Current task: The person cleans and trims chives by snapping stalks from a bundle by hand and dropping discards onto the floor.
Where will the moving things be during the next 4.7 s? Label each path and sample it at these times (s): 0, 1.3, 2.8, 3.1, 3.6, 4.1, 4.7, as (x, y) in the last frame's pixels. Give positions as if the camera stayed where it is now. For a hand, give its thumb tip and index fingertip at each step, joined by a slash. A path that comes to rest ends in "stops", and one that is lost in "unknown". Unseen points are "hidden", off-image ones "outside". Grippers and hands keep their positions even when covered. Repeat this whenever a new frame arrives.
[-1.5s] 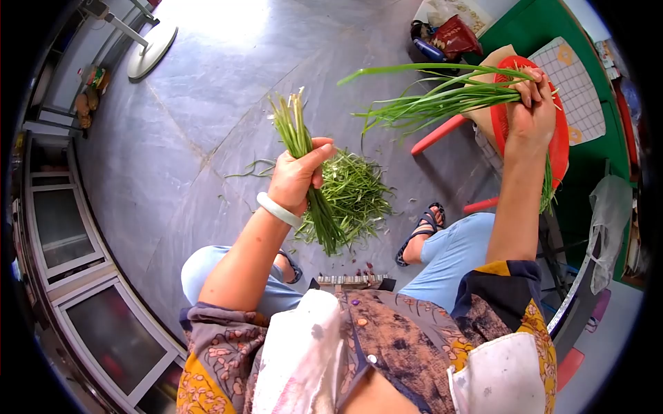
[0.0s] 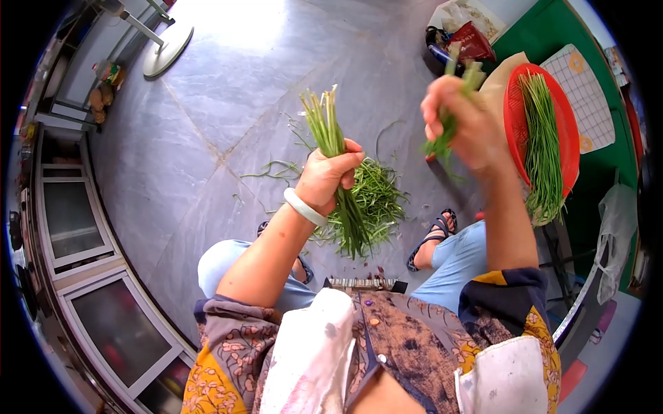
thick bunch of green chives: (338, 174) (308, 162) (339, 169) (326, 165) (292, 156) (341, 166) (337, 171)
thin bunch of green chives: (454, 116) (438, 136) (397, 147) (411, 144) (442, 143) (403, 154) (403, 157)
left hand: (360, 157)/(358, 150) (331, 150)/(331, 147) (366, 160)/(366, 155) (351, 150)/(350, 148) (311, 134)/(310, 133) (364, 156)/(366, 157) (361, 164)/(368, 166)
right hand: (447, 81)/(433, 103) (416, 109)/(416, 117) (378, 146)/(380, 149) (386, 140)/(386, 145) (421, 153)/(414, 154) (370, 146)/(372, 157) (376, 154)/(368, 163)

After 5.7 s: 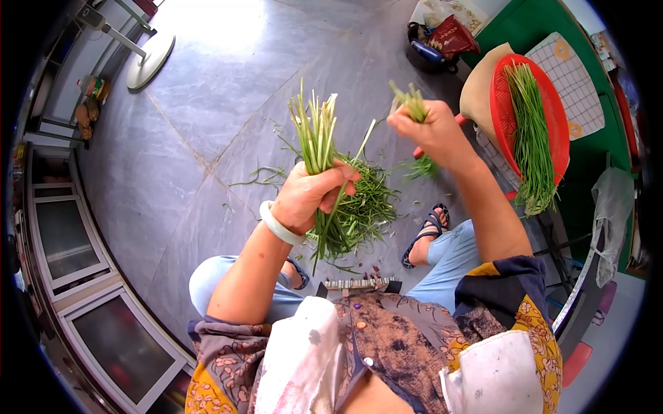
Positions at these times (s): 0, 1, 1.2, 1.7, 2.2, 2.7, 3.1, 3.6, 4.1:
thick bunch of green chives: (322, 176) (333, 183) (333, 185) (316, 182) (317, 181) (334, 171) (330, 174) (319, 172) (311, 174)
thin bunch of green chives: (421, 126) (425, 127) (437, 123) (475, 108) (475, 107) (456, 108) (458, 109) (466, 109) (457, 117)
left hand: (347, 169)/(351, 173) (356, 179)/(361, 181) (356, 180)/(360, 184) (339, 173)/(342, 178) (339, 171)/(347, 169) (360, 160)/(370, 154) (350, 173)/(359, 165) (340, 155)/(344, 151) (334, 156)/(335, 153)
right hand: (392, 120)/(402, 128) (458, 66)/(445, 72) (490, 62)/(477, 65) (544, 73)/(536, 75) (548, 77)/(541, 76) (524, 62)/(518, 66) (524, 62)/(518, 67) (536, 65)/(529, 67) (542, 71)/(541, 71)

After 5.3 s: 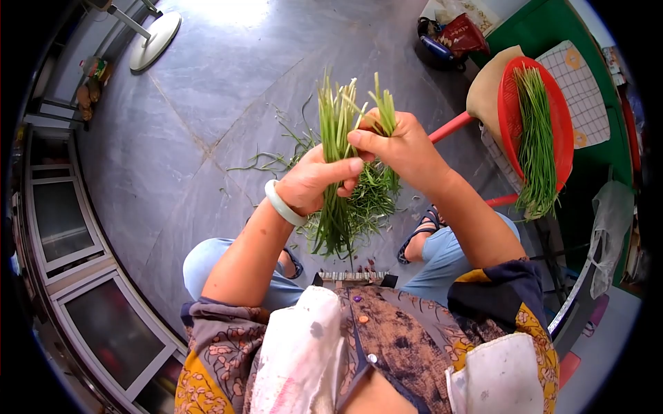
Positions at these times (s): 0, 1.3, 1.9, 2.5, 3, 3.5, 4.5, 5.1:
thick bunch of green chives: (336, 168) (323, 159) (315, 157) (328, 158) stops
thin bunch of green chives: (388, 137) (404, 121) (421, 126) (396, 139) stops
left hand: (358, 159)/(366, 159) (352, 153)/(351, 150) (344, 144)/(348, 146) (356, 151)/(362, 151) (356, 153)/(356, 155) (357, 155)/(357, 155) (356, 157)/(355, 158) (353, 152)/(355, 154)
right hand: (356, 137)/(361, 145) (376, 115)/(379, 118) (388, 117)/(386, 112) (361, 135)/(360, 146) (369, 140)/(365, 149) (367, 141)/(360, 147) (369, 139)/(368, 147) (373, 135)/(371, 143)

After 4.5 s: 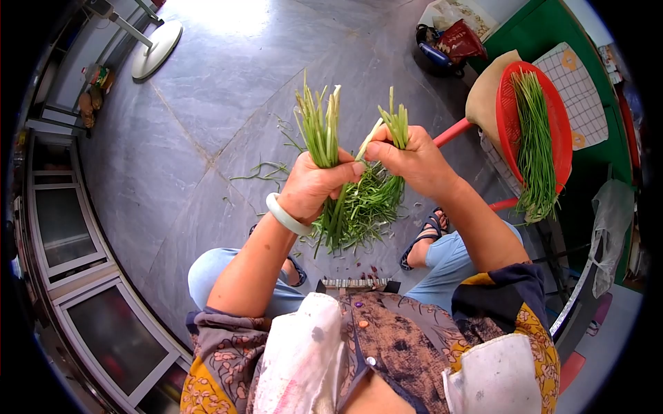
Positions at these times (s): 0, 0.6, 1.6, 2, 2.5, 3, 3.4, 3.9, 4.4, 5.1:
thick bunch of green chives: (328, 171) (327, 170) (329, 171) (337, 178) (337, 185) (327, 185) (310, 170) (312, 175) (333, 175) (335, 180)
thin bunch of green chives: (399, 151) (401, 150) (402, 145) (421, 140) (455, 119) (478, 114) (480, 106) (474, 115) (400, 143) (409, 140)
left hand: (359, 167)/(357, 168) (355, 162)/(357, 164) (353, 163)/(358, 170) (360, 175)/(366, 174) (360, 189)/(368, 190) (351, 185)/(355, 193) (315, 136)/(322, 144) (329, 148)/(328, 150) (356, 172)/(362, 160) (353, 178)/(359, 162)
right hand: (370, 150)/(370, 157) (375, 145)/(373, 153) (373, 134)/(374, 152) (440, 82)/(428, 92) (524, 69)/(513, 71) (553, 85)/(543, 85) (549, 79)/(538, 78) (509, 59)/(491, 66) (372, 126)/(375, 141) (391, 107)/(391, 115)

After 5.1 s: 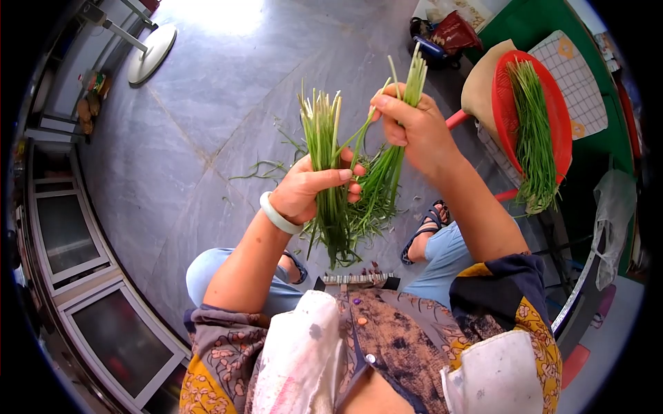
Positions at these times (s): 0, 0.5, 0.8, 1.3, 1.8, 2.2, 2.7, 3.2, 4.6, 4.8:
thick bunch of green chives: (327, 176) (278, 177) (299, 155) (311, 162) (317, 164) (316, 164) (312, 165) (324, 165) (318, 163) (317, 164)
thin bunch of green chives: (400, 132) (445, 118) (424, 125) (379, 142) (382, 139) (404, 128) (403, 131) (388, 149) stops
left hand: (345, 173)/(351, 157) (289, 151)/(283, 147) (321, 141)/(322, 135) (335, 150)/(340, 145) (341, 150)/(344, 144) (338, 155)/(341, 156) (333, 151)/(337, 156) (348, 159)/(355, 154) (341, 155)/(343, 156) (341, 156)/(343, 157)
right hand: (380, 99)/(380, 108) (443, 69)/(439, 80) (405, 91)/(408, 103) (347, 129)/(349, 136) (356, 137)/(360, 147) (376, 107)/(378, 114) (369, 124)/(360, 120) (359, 128)/(361, 140) (355, 146)/(349, 152) (357, 147)/(348, 152)

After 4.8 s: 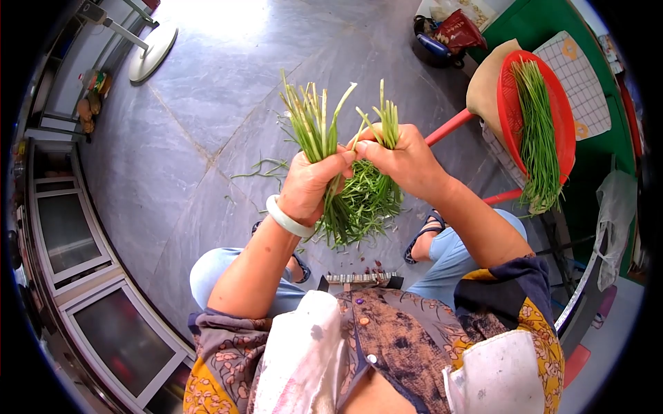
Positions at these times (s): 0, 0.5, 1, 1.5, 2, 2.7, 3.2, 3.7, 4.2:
right hand: (363, 146)/(354, 151) (363, 147)/(358, 153) (363, 146)/(357, 152) (363, 149)/(365, 156) (364, 148)/(360, 153) (364, 147)/(365, 155) (367, 147)/(363, 153) (370, 133)/(363, 143) (364, 137)/(355, 147)

